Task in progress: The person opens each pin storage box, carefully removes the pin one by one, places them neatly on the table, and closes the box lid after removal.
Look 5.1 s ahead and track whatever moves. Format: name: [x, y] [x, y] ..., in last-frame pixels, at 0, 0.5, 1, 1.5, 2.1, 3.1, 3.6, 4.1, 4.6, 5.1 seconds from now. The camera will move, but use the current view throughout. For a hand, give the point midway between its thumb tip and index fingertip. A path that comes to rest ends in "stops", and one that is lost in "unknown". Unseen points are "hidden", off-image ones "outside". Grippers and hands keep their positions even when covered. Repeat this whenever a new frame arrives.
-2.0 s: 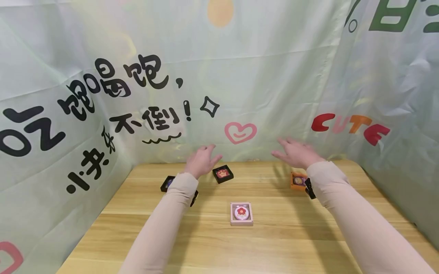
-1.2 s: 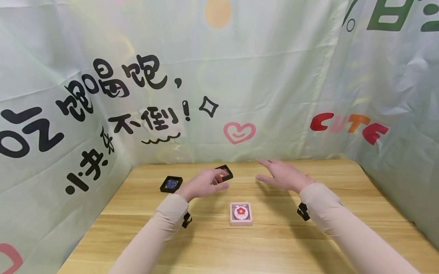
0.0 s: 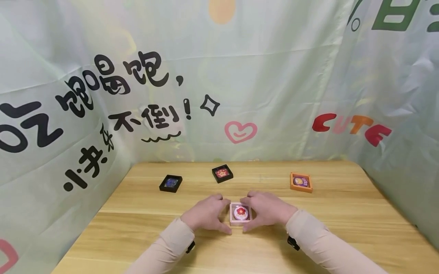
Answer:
pink pin storage box: [240, 213] [239, 217] [239, 217] [241, 214] [241, 214] [247, 213] [247, 215] stops
round white pin with red flower: [241, 212] [240, 217] [240, 217] [242, 214] [241, 214] [247, 213] [247, 215] stops
left hand: [235, 219] [236, 223] [237, 223] [241, 219] [243, 220] [249, 220] [249, 222] stops
right hand: [245, 217] [244, 221] [244, 221] [246, 218] [246, 218] [251, 218] [251, 220] [253, 220] [260, 228] [260, 228]

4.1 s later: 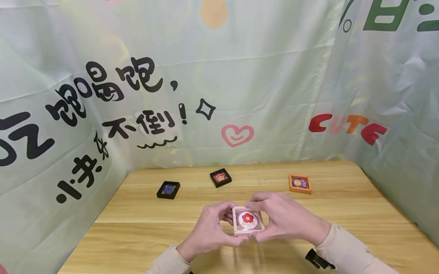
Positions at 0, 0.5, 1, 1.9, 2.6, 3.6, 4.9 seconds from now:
right hand: [253, 226] [261, 233] [260, 234] [264, 233] [259, 226] [259, 212] [260, 198]

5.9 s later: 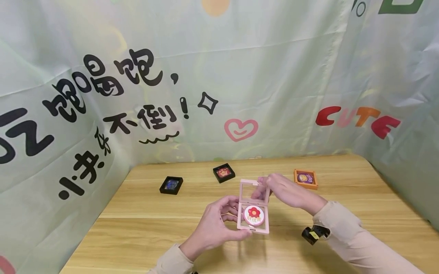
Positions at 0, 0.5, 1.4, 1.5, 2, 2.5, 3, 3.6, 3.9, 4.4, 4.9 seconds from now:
pink pin storage box: [253, 208] [252, 203] [246, 198] stops
round white pin with red flower: [254, 215] [252, 210] [247, 205] stops
left hand: [251, 218] [249, 214] [245, 210] stops
right hand: [261, 190] [260, 186] [275, 192] [273, 193] [262, 200] [250, 204] [247, 206] stops

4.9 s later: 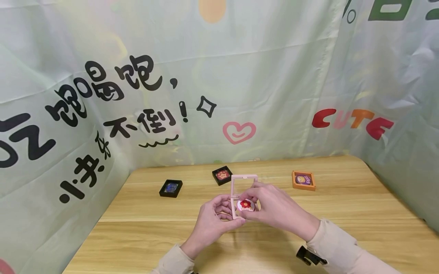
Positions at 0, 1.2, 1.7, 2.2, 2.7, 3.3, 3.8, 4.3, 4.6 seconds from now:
round white pin with red flower: [246, 205] [259, 205] [272, 205] [288, 214] [293, 216] [292, 219] stops
right hand: [245, 209] [256, 207] [269, 209] [286, 218] [291, 221] [291, 223] [292, 225] [291, 227] [289, 223]

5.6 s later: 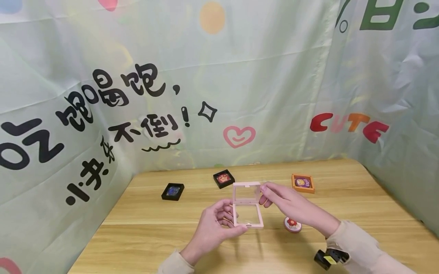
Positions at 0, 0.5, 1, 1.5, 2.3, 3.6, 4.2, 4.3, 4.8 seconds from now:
pink pin storage box: [247, 205] [249, 207] [248, 209] [247, 212] stops
right hand: [262, 192] [258, 194] [257, 196] [256, 201] [256, 209] [255, 213] stops

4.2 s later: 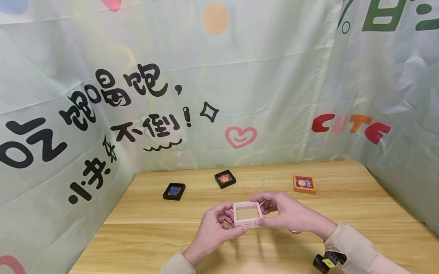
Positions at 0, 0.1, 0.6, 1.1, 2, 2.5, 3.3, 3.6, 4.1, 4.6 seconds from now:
pink pin storage box: [248, 215] [248, 215] [248, 215] [252, 215] [258, 211] [262, 206] [274, 192] [274, 191] stops
left hand: [246, 219] [246, 219] [246, 218] [250, 219] [255, 213] [258, 216] [263, 227] stops
right hand: [256, 212] [257, 213] [257, 214] [258, 216] [261, 213] [264, 207] [276, 195] [277, 193] stops

